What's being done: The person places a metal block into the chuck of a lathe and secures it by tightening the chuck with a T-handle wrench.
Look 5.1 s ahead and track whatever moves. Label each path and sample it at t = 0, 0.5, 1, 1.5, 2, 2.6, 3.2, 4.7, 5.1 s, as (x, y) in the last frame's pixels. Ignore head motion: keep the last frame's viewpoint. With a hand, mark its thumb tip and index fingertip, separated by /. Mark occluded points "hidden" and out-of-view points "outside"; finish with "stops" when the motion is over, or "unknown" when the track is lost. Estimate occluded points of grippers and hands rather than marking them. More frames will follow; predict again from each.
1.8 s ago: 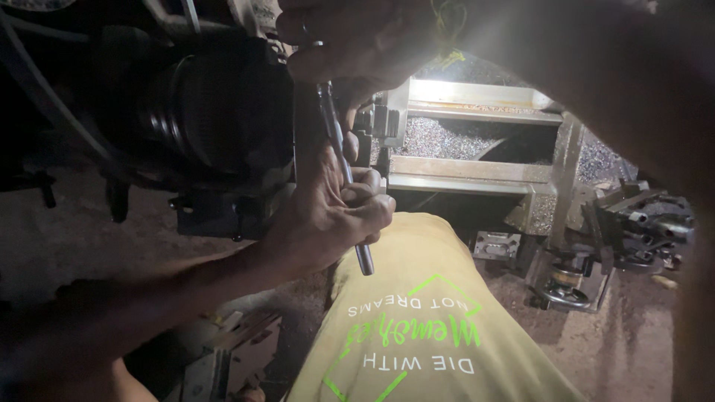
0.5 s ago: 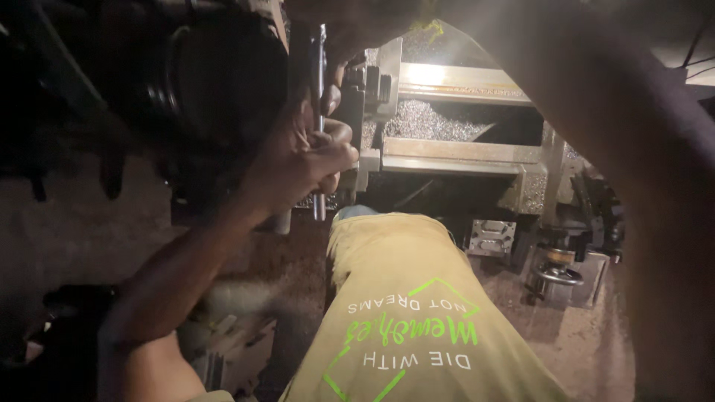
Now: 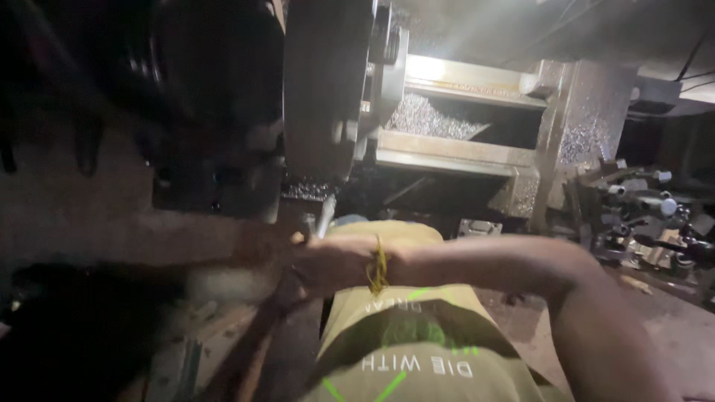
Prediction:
steel T-handle chuck wrench: (323, 223) (444, 199) (481, 174) (492, 144) (480, 137) (486, 122) stops
square metal block with holes: hidden hidden hidden (345, 144) (345, 144) (345, 144) (340, 138) (426, 172) (431, 168)
large round lathe chuck: (332, 89) (337, 105) (310, 115) (292, 94) stops
left hand: (338, 267)/(334, 239) (313, 191)/(272, 161) (301, 210)/(290, 206) (306, 223)/(295, 218) (303, 237)/(291, 225) (293, 249)/(279, 232) (295, 237)/(277, 213) (413, 186)/(385, 129) (417, 140)/(413, 135)
right hand: (313, 238)/(296, 240) (425, 211)/(433, 190) (475, 182)/(485, 175) (485, 142)/(501, 124) (471, 155)/(493, 127) (474, 162)/(496, 139) (480, 151)/(503, 129) (455, 164)/(432, 156) (457, 160)/(440, 148)

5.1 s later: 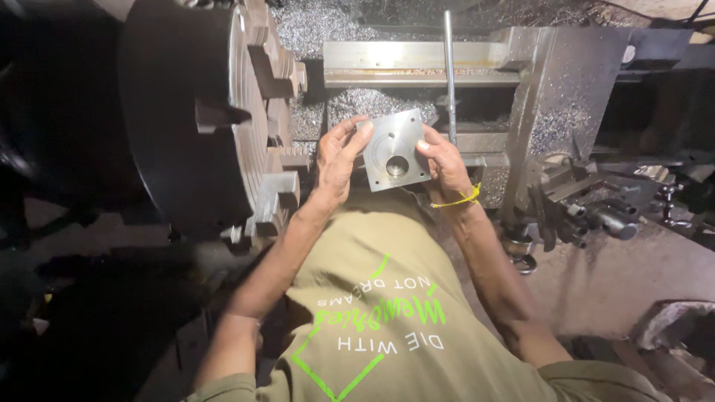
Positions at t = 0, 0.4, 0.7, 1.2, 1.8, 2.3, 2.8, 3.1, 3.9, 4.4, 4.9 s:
square metal block with holes: (394, 150) (392, 145) (395, 147) (398, 141) (390, 120) (391, 107) stops
left hand: (372, 126)/(370, 114) (371, 125)/(368, 110) (370, 119)/(370, 104) (391, 156)/(381, 132) (388, 133)/(366, 100) (386, 114)/(366, 77) (384, 114)/(369, 79) (383, 115)/(369, 80) (367, 177)/(364, 146) (362, 197)/(360, 164) (392, 82)/(371, 49)
right hand: (420, 143)/(404, 124) (410, 121)/(401, 125) (419, 113)/(400, 123) (427, 108)/(402, 111) (403, 93)/(393, 90) (395, 81)/(389, 77) (393, 83)/(395, 70) (374, 121)/(427, 60) (388, 123)/(435, 66) (407, 119)/(426, 91) (387, 72)/(390, 60)

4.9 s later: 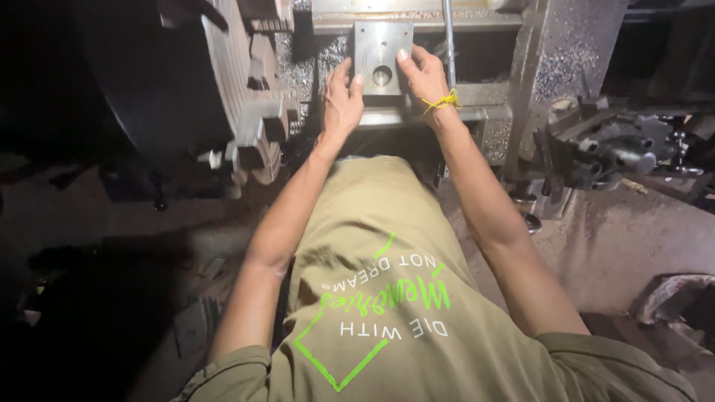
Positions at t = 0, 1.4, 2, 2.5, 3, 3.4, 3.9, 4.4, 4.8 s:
square metal block with holes: (383, 58) (412, 113) (419, 116) (422, 118) (421, 122) (418, 124) (407, 125) (396, 122) (393, 115)
left hand: (380, 28)/outside (381, 126)/(379, 121) (376, 134)/(380, 122) (379, 129)/(386, 122) (375, 118)/(385, 123) (380, 126)/(385, 124) (385, 124)/(383, 118) (369, 117)/(378, 105) (364, 116)/(374, 106)
right hand: (375, 17)/(378, 9) (433, 98)/(411, 96) (441, 105)/(424, 93) (445, 108)/(431, 92) (444, 113)/(432, 94) (437, 117)/(433, 98) (427, 126)/(436, 113) (417, 132)/(427, 111) (417, 122)/(421, 106)

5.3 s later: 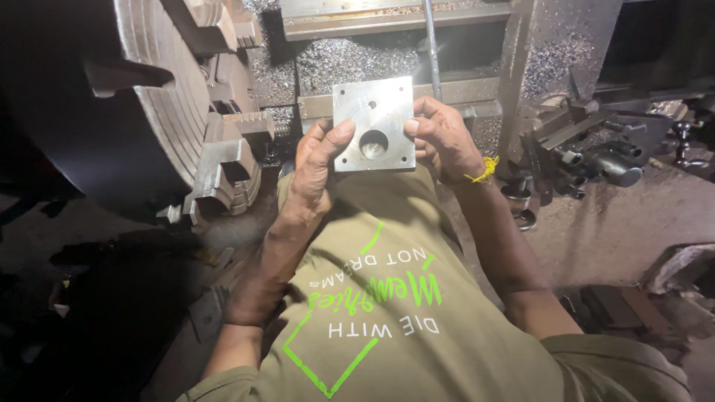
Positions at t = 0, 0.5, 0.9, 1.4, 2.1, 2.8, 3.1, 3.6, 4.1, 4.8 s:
steel T-handle chuck wrench: (432, 47) (432, 47) (432, 47) (432, 47) (432, 47) (432, 47) (434, 30) (445, 19) outside (165, 22)
square metal block with holes: (374, 124) (382, 124) (384, 121) (385, 114) (382, 91) (370, 59) stops
large round lathe chuck: (128, 95) (128, 95) (128, 95) (128, 95) (128, 95) (128, 95) (128, 95) (147, 78) (163, 57) (217, 90)
left hand: (347, 128)/(353, 113) (357, 130)/(351, 116) (358, 130)/(352, 116) (357, 120)/(355, 112) (368, 82)/(355, 62) (363, 40)/(336, 13) (360, 144)/(363, 133) (122, 75)/(40, 39) (149, 87)/(87, 73) (217, 159)/(173, 147)
right hand: (412, 124)/(404, 117) (416, 123)/(404, 111) (418, 122)/(402, 105) (416, 107)/(391, 98) (405, 88)/(398, 84) (373, 43)/(369, 27) (428, 17)/(428, 8) (427, 13)/outside outside unknown

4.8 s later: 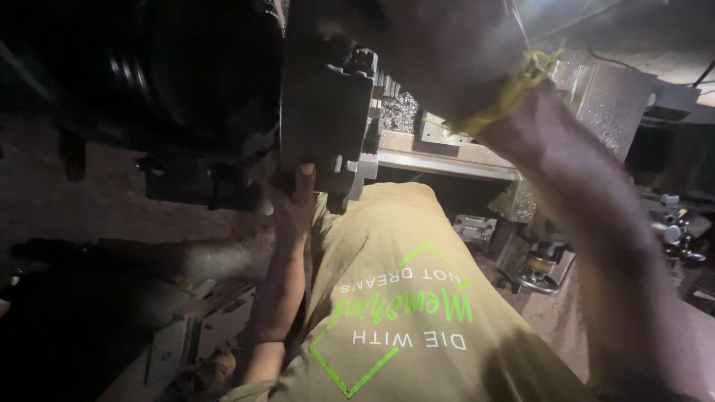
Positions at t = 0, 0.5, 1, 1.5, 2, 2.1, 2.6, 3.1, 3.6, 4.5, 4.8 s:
steel T-handle chuck wrench: (436, 34) (376, 24) (376, 24) (376, 24) (376, 24) (376, 24) (376, 24) (376, 24) (375, 26) (323, 41) (323, 61)
square metal block with holes: (445, 127) (445, 127) (450, 107) (445, 115) (404, 113) (399, 117) (385, 109) (371, 117) (364, 114) (361, 115) (359, 118)
large round lathe chuck: (326, 112) (313, 107) (317, 102) (320, 105) (316, 108) (316, 108) (307, 107) (319, 92) (350, 77) (330, 77) (328, 80)
left hand: (309, 163)/(272, 146) (299, 177)/(260, 159) (328, 146)/(273, 123) (338, 145)/(286, 126) (336, 143)/(285, 126) (336, 145)/(286, 127) (320, 149)/(277, 135) (300, 141)/(257, 108) (338, 25)/outside (301, 62)/outside (305, 73)/outside

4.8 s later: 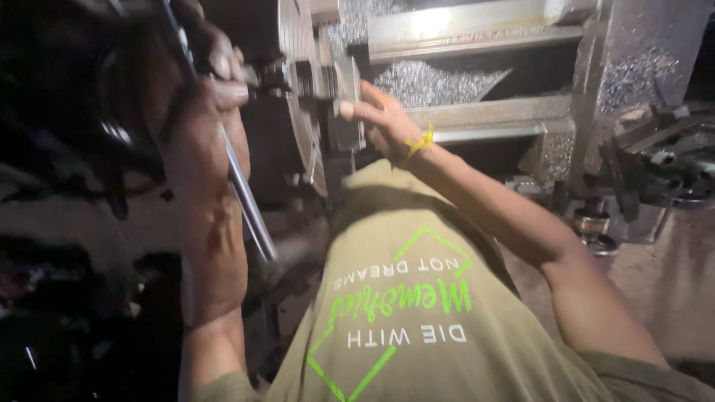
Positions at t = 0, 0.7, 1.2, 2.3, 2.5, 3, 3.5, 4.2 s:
steel T-handle chuck wrench: (208, 95) (208, 118) (204, 151) (198, 140) (198, 143) (194, 148) (194, 153) (198, 153)
square metal block with holes: (349, 104) (350, 124) (351, 129) (355, 131) (356, 132) (354, 131) (354, 130) (356, 125)
large round lathe chuck: (266, 92) (271, 81) (269, 74) (269, 63) stops
left hand: (235, 95)/(197, 18) (243, 135)/(197, 66) (255, 193)/(215, 135) (257, 197)/(223, 146) (259, 199)/(224, 147) (250, 207)/(217, 153) stops
right hand: (347, 112)/(340, 87) (353, 114)/(342, 94) (354, 124)/(348, 92) (357, 127)/(357, 96) (358, 127)/(360, 96) (354, 129)/(356, 94) (355, 129)/(358, 94) (356, 124)/(356, 89)

